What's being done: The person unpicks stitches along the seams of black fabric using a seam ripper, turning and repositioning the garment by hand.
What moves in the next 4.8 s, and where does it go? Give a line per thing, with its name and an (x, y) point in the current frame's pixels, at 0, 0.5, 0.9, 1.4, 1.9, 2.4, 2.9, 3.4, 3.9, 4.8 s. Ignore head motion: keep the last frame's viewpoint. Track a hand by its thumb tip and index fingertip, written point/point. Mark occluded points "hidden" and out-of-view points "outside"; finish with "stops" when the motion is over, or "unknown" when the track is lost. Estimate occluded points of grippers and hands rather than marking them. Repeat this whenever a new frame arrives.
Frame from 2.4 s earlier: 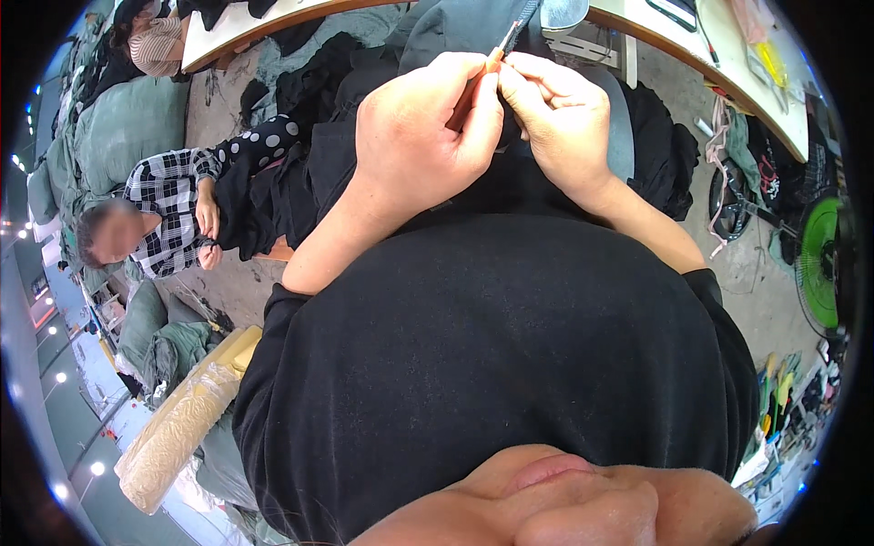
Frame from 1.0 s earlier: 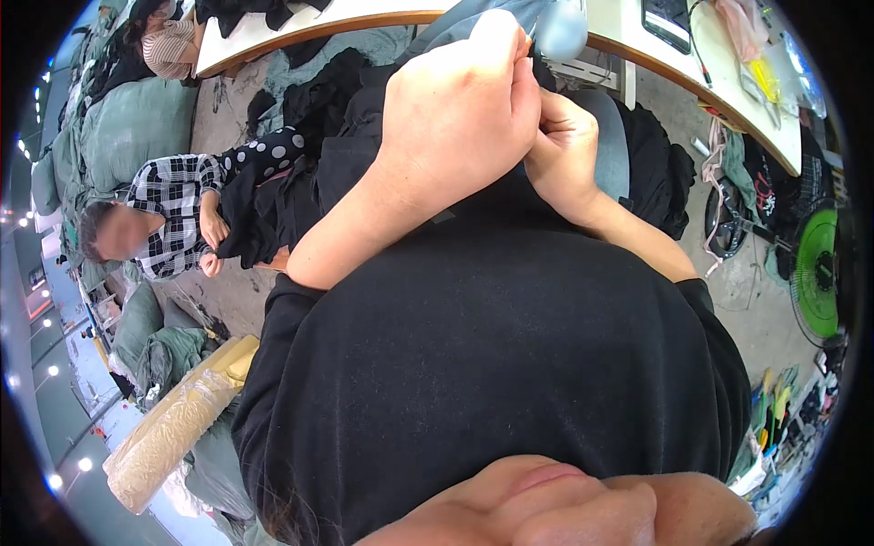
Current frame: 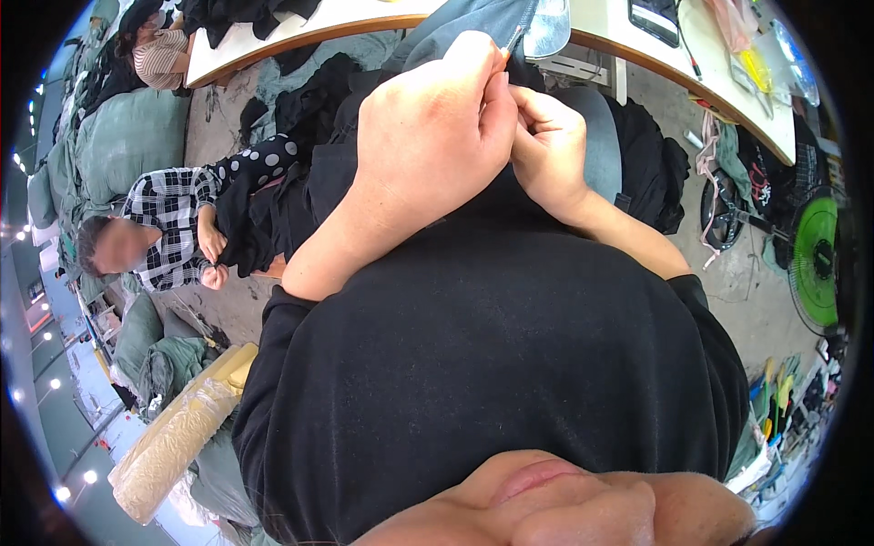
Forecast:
orange-handled seam ripper: (504, 53) (510, 43) (516, 33) (525, 31) (532, 22) (534, 20) (531, 16) (600, 57) (509, 99) (348, 64)
black garment: (457, 27) (438, 32) (435, 24) (465, 10) outside outside (471, 152) (482, 163) (487, 183) (479, 128)
left hand: (501, 80)/(499, 65) (512, 66)/(506, 53) (521, 57)/(515, 44) (517, 60)/(516, 42) (527, 53)/(527, 32) (528, 54)/(518, 45) (517, 34)/(523, 22) (584, 71)/(593, 50) (512, 123)/(536, 107) (388, 64)/(391, 58)
right hand: (486, 104)/(479, 94) (484, 109)/(474, 96) (483, 111)/(476, 106) (487, 107)/(485, 113) (488, 106)/(487, 112) (486, 105)/(496, 122) (491, 101)/(485, 89) (504, 106)/(507, 98) (553, 123)/(548, 110) (595, 64)/(594, 58)

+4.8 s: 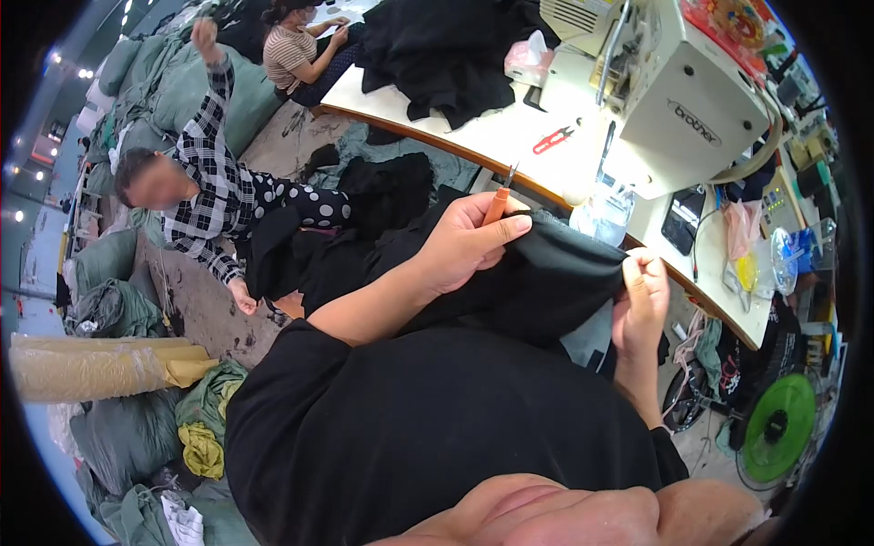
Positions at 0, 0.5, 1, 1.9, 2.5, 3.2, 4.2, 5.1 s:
orange-handled seam ripper: (498, 203) hidden hidden hidden hidden hidden (526, 208) (522, 296)
black garment: (546, 280) (562, 243) (571, 223) (552, 235) (553, 230) (549, 230) (540, 257) (531, 216)
left hand: (522, 219)/(523, 215) (567, 152)/(569, 135) (618, 160)/(628, 149) (589, 152)/(589, 135) (589, 155)/(590, 140) (596, 158)/(595, 144) (563, 224)/(557, 209) (532, 292)/(529, 289)
right hand: (626, 262)/(627, 258) (621, 250)/(626, 253) (606, 250)/(615, 239) (580, 270)/(590, 244) (582, 260)/(596, 228) (583, 256)/(599, 220) (549, 276)/(557, 265) (551, 230)/(557, 221)

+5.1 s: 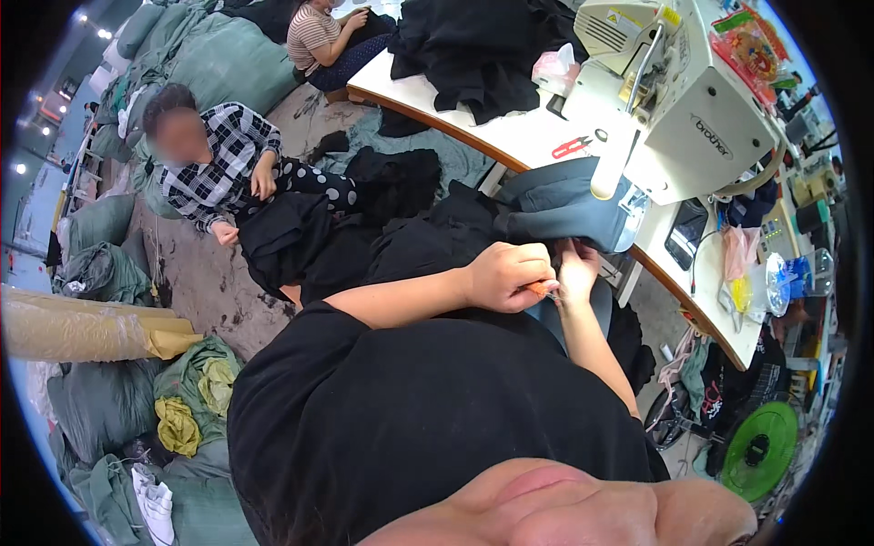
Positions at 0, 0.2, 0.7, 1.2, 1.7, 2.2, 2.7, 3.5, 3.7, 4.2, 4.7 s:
orange-handled seam ripper: (539, 288) (534, 285) (553, 283) (560, 294) (550, 278) (526, 239) (499, 256) (485, 290) (484, 294) stops
black garment: (546, 218) (552, 222) (581, 255) (557, 246) (563, 236) (554, 230) (544, 244) (535, 250) (533, 249) (520, 257) (520, 256)
left hand: (549, 285)/(547, 282) (544, 283)/(542, 279) (565, 293)/(558, 291) (549, 298)/(549, 290) (553, 287)/(555, 276) (536, 256)/(519, 262) (492, 260)/(500, 261) (479, 299)/(480, 290) (478, 300)/(480, 291) (477, 304)/(476, 295) (475, 306)/(474, 298)
right hand: (564, 234)/(570, 226) (576, 251)/(584, 245) (582, 340)/(592, 338) (545, 322)/(551, 318) (528, 306)/(530, 306) (506, 286)/(507, 290) (504, 297)/(506, 300) (502, 293)/(497, 291) (504, 294)/(499, 292) (508, 295)/(502, 290) (512, 297)/(503, 288)

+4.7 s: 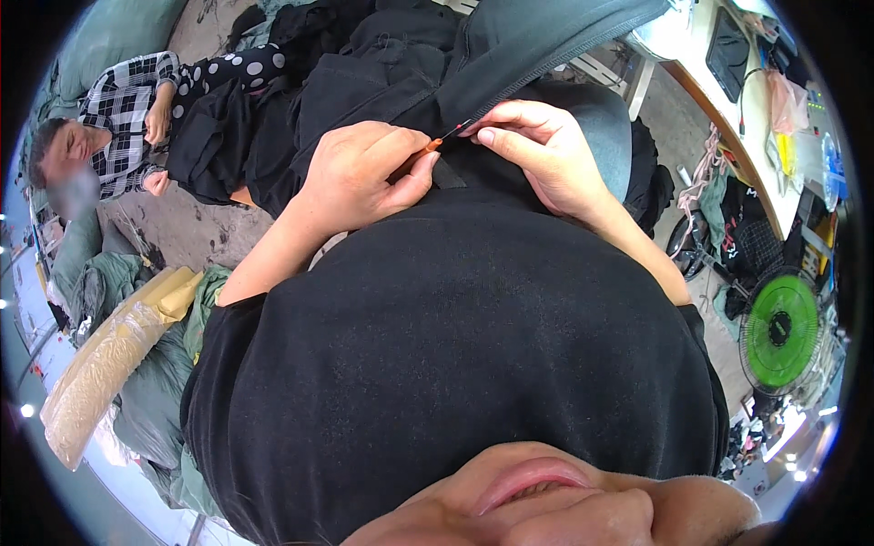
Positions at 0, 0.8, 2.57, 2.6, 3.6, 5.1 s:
orange-handled seam ripper: (433, 145) (427, 149) (490, 72) (491, 72) (477, 107) (575, 37)
black garment: (485, 68) (481, 61) (507, 25) (509, 25) (499, 46) (547, 69)
left hand: (430, 160)/(424, 149) (426, 162)/(419, 151) (477, 95)/(478, 87) (480, 89)/(481, 81) (466, 124)/(462, 115) (559, 53)/(553, 46)
right hand: (486, 135)/(468, 123) (472, 142)/(459, 127) (466, 157)/(461, 152) (465, 157)/(461, 153) (457, 153)/(460, 154) (452, 165)/(452, 160)

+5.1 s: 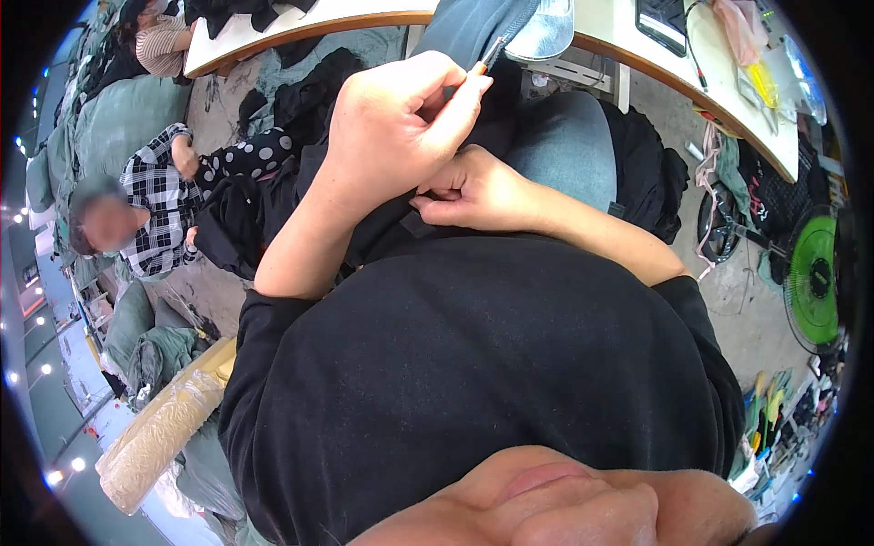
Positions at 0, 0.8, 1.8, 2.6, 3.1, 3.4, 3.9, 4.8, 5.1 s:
orange-handled seam ripper: (478, 70) (512, 25) (539, 5) (477, 71) (503, 34) (511, 24) (485, 25) (424, 63) (418, 45)
black garment: (485, 102) (482, 120) (449, 118) (489, 113) (494, 117) (500, 116) (467, 153) (471, 159) (485, 129)
left hand: (470, 91)/(463, 86) (515, 41)/(484, 45) (540, 8)/(507, 7) (478, 90)/(457, 91) (506, 49)/(482, 48) (521, 37)/(490, 45) (484, 57)/(475, 48) (464, 78)/(472, 67) (454, 58)/(458, 44)
right hand: (426, 212)/(428, 207) (428, 210)/(429, 203) (422, 209)/(440, 204) (429, 211)/(437, 205) (428, 209)/(433, 203) (425, 206)/(448, 204) (515, 174)/(518, 167) (500, 144)/(510, 119) (560, 101)/(567, 84)

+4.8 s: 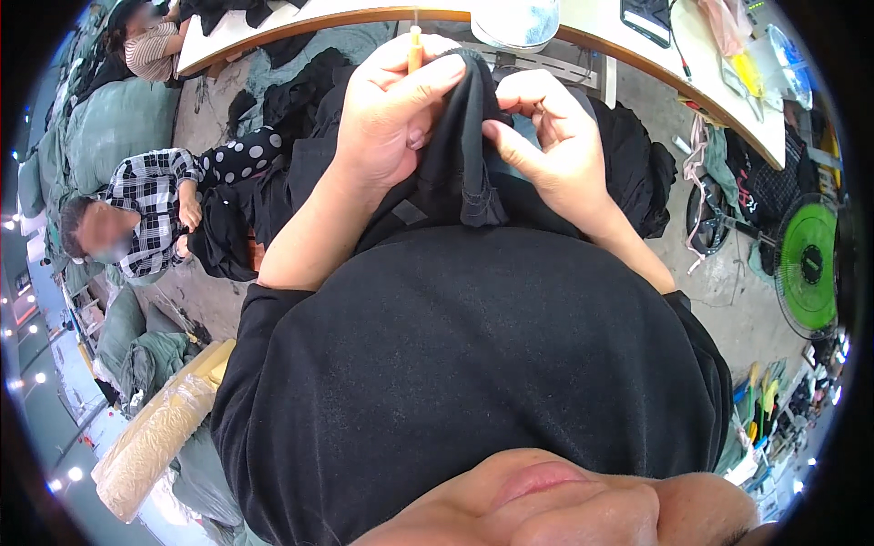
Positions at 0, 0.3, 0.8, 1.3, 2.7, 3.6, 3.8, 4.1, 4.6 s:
orange-handled seam ripper: (415, 52) (409, 37) hidden hidden (503, 69) (504, 62) (502, 55) (504, 55) (513, 40)
black garment: (460, 143) (474, 114) (472, 67) (479, 59) (448, 38) (437, 38) (430, 36) (441, 25) (452, 13)
left hand: (454, 65)/(460, 56) (443, 49)/(447, 35) outside outside (495, 96)/(490, 85) (497, 92)/(493, 77) (495, 83)/(491, 69) (501, 82)/(491, 72) (515, 68)/(499, 62)
right hand: (488, 130)/(498, 105) (545, 87)/(551, 71) (570, 45)/(564, 31) (571, 42)/(558, 40) (519, 64)/(521, 56) (507, 67)/(513, 57) stops

